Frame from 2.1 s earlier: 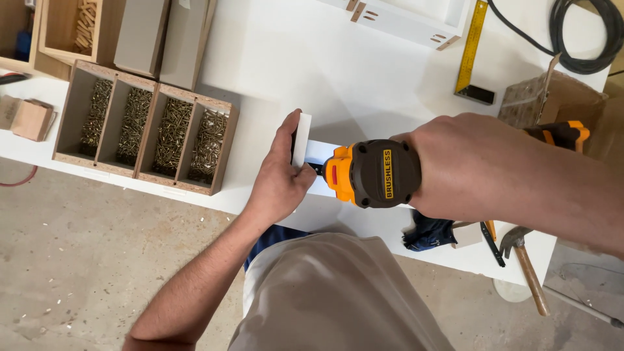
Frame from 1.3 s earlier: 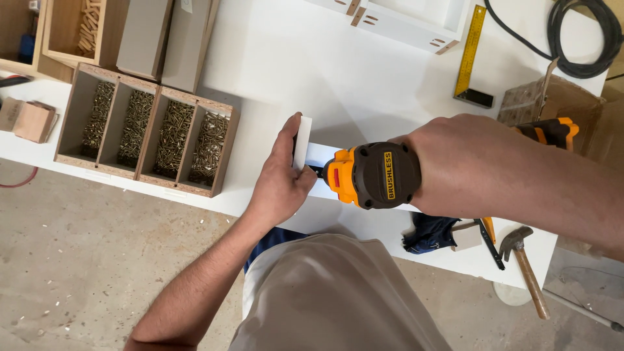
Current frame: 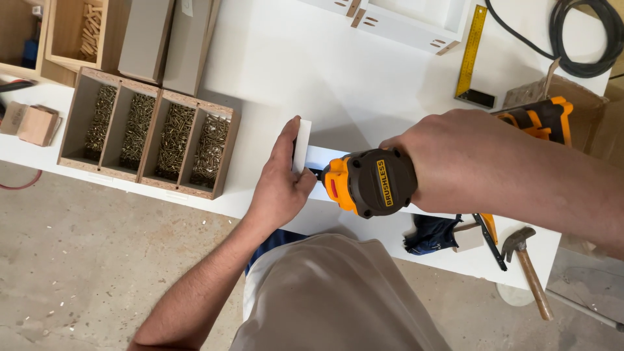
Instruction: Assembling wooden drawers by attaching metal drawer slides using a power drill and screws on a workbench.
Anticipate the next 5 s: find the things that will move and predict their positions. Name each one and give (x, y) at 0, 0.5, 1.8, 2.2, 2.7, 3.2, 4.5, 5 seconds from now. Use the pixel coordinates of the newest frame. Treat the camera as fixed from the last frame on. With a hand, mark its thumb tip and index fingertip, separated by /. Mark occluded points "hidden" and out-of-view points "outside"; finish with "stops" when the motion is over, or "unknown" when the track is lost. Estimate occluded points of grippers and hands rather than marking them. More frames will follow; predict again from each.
orange and black cordless drill: (372, 182) (374, 173) (489, 155) (483, 157) stops
white wooden drawer: (327, 163) (325, 161) (369, 192) (361, 199) (330, 196) (385, 189) (357, 183) (354, 183)
left hand: (304, 173)/(296, 121) (305, 173)/(296, 120) (256, 199)/(269, 200) (255, 178)/(260, 179) (259, 151)/(259, 157) (262, 128)/(270, 114) (274, 132)/(296, 117) (272, 136)/(294, 118)
right hand: (420, 181)/(404, 186) (413, 187)/(405, 191) (476, 146)/(482, 142) (449, 189)/(459, 184) (438, 183)/(417, 177) (538, 210)/(519, 141) (427, 176)/(418, 169) (413, 182)/(413, 182)

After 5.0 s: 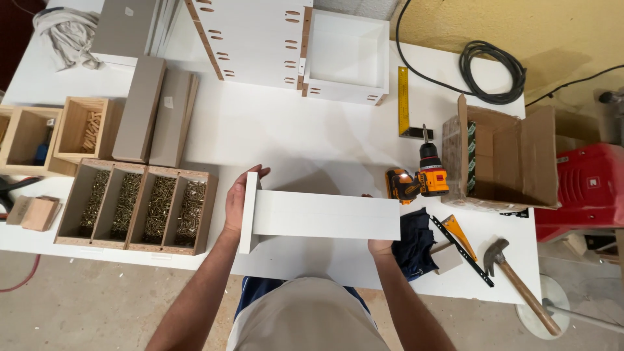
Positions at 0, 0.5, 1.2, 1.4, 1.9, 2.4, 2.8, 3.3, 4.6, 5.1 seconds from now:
white wooden drawer: (320, 215) (315, 216) (315, 216) (315, 216) (315, 216) (315, 216) (315, 216) (320, 214) (308, 220) (308, 221)
black metal drawer slide: (462, 251) (462, 251) (468, 252) (464, 250) (539, 268) (453, 231) (345, 216) (331, 221) (320, 219) (320, 219)
left hand: (237, 182)/(256, 167) (363, 343)/(370, 328) (412, 286)/(411, 277) (429, 287)/(424, 278) (424, 290)/(423, 279) (369, 296)/(366, 284) (256, 294)/(256, 282) (262, 231)/(238, 201) (256, 214)/(236, 182) (254, 215)/(236, 183)
right hand: (376, 209)/(376, 209) (392, 291)/(366, 279) (506, 288)/(498, 292) (501, 287)/(494, 290) (595, 278)/(603, 285) (397, 215)/(398, 209) (279, 218)/(279, 215) (321, 201)/(317, 198) (392, 219)/(404, 225) (393, 218)/(405, 225)

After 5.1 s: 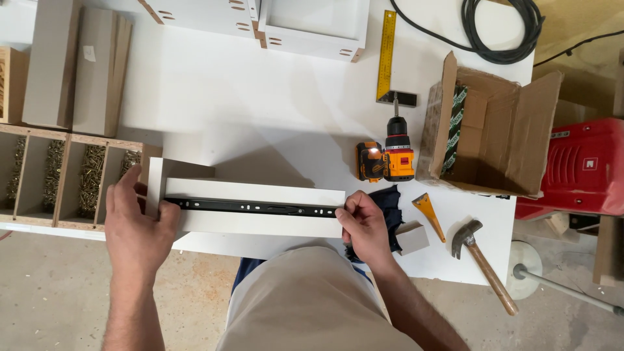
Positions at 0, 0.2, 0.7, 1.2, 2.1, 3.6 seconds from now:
white wooden drawer: (250, 205) (250, 205) (254, 205) (262, 202) (250, 205) (247, 204)
right hand: (339, 209)/(352, 219) (339, 210)/(352, 219) (337, 210)/(345, 215) (340, 209)/(350, 217) (339, 210)/(350, 219) (362, 206)/(359, 208)

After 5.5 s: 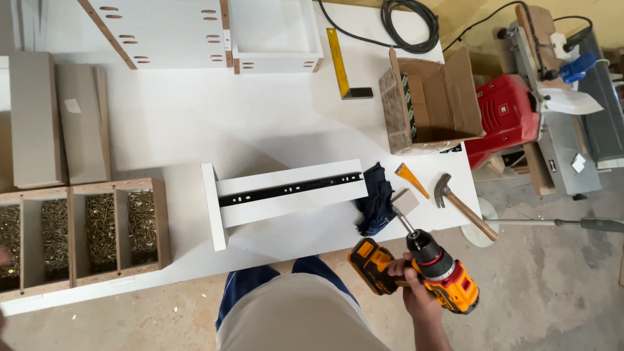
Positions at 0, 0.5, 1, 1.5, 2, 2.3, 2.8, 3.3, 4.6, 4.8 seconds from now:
orange and black cordless drill: (437, 276) (432, 247) (433, 229) (456, 228) (481, 204) (479, 199) (422, 161) (398, 161) (393, 162) (393, 163)
black metal drawer slide: (292, 187) (292, 187) (292, 187) (292, 187) (292, 187) (292, 187) (299, 201) (293, 200) stops
small metal screw: hidden (381, 242) (429, 232) (420, 235) (386, 207) (378, 206) hidden hidden hidden hidden
right hand: (409, 271)/(406, 255) (437, 311)/(435, 294) (451, 292)/(446, 279) (456, 249)/(451, 236) (483, 222)/(469, 205) (483, 222)/(459, 189) (430, 178)/(451, 180) (408, 174)/(438, 177) (402, 174)/(430, 179) (403, 174)/(428, 179)

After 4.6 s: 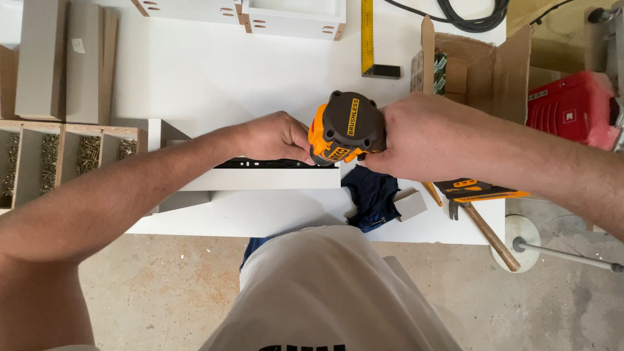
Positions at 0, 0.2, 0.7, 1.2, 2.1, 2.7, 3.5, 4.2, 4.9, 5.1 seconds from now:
orange and black cordless drill: (349, 130) (349, 130) (351, 130) (351, 134) (353, 132) (352, 132) (352, 146) (362, 153) (365, 149) (365, 148)
left hand: (312, 163)/(319, 162) (312, 163)/(319, 162) (311, 163)/(318, 161) (313, 164)/(317, 164) (313, 163)/(321, 162) (312, 164)/(319, 162) (310, 154)/(331, 151) (360, 177)/(373, 113) (364, 176)/(371, 108) (366, 174)/(370, 107)
right hand: (362, 148)/(399, 161) (363, 149)/(396, 160) (362, 149)/(398, 160) (363, 153)/(393, 161) (373, 155)/(397, 154) (374, 155)/(397, 155) (380, 162)/(402, 170) (393, 160)/(405, 164) (399, 152)/(405, 157) (402, 152)/(405, 157)

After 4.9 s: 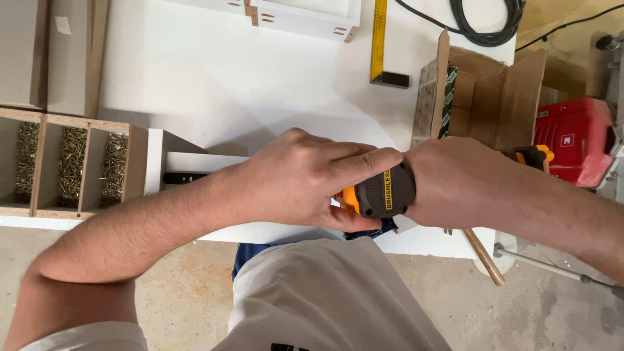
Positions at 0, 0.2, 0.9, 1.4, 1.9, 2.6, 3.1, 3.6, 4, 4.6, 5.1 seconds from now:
orange and black cordless drill: (378, 189) (378, 188) (401, 215) (419, 254) (329, 246) (279, 281) (274, 281) (281, 278) (304, 293) (292, 251) (175, 144)
small metal screw: hidden hidden hidden hidden hidden hidden hidden (165, 254) (158, 264) (142, 219) (180, 170)
left hand: (376, 221)/(394, 158) (378, 219)/(393, 156) (398, 251)/(429, 191) (154, 238)/(157, 221) outside outside (88, 238)/(95, 227) (162, 258)/(158, 248) (153, 270)/(151, 258) (142, 217)/(134, 225) (179, 168)/(171, 158)
right hand: (411, 192)/(417, 198) (414, 192)/(417, 197) (423, 216)/(416, 214) (392, 255)/(388, 232) (318, 255)/(310, 227) (268, 278)/(269, 260) (255, 279)/(256, 265) (260, 277)/(259, 264) (281, 289)/(283, 269) (308, 282)/(300, 251) (190, 191)/(233, 193)

